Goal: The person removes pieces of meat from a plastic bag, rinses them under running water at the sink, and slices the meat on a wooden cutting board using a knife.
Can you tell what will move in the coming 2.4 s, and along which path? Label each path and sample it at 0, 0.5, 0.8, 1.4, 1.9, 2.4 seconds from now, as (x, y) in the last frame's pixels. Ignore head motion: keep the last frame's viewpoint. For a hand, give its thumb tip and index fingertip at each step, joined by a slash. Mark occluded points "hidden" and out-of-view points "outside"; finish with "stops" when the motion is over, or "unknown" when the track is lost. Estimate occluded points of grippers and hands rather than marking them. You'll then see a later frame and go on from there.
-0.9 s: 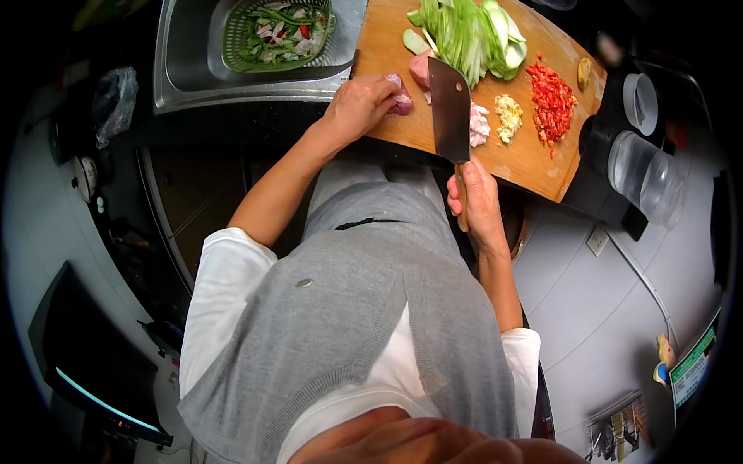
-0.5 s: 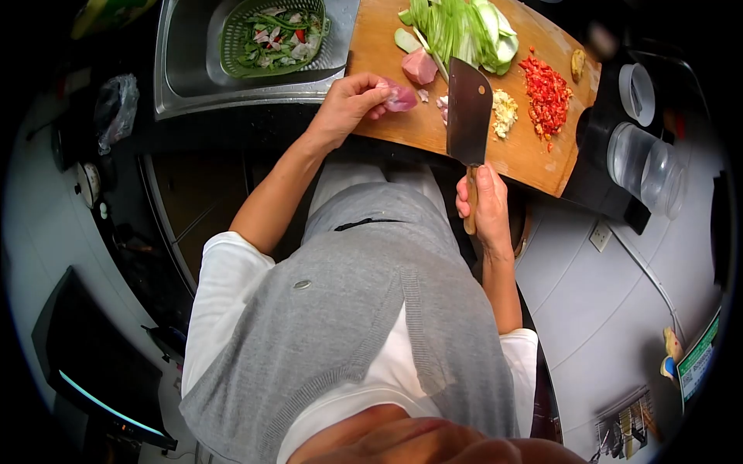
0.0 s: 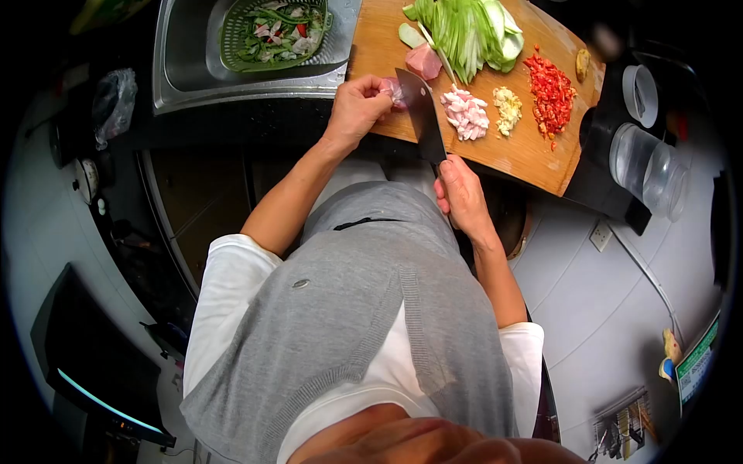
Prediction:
cleaver with wooden handle: (424, 121) (485, 120) (423, 130) (417, 132) (395, 105) (404, 115)
small purplish-pink piece of raw meat: (395, 93) (412, 79) (393, 84) (385, 88) (379, 91) (384, 96)
left hand: (392, 93)/(392, 96) (399, 80)/(397, 80) (393, 86)/(389, 88) (378, 88)/(379, 92) (376, 95)/(373, 102) (368, 98)/(363, 99)
right hand: (444, 162)/(434, 172) (498, 163)/(475, 174) (444, 164)/(434, 184) (437, 165)/(422, 182) (417, 141)/(420, 160) (432, 148)/(443, 161)

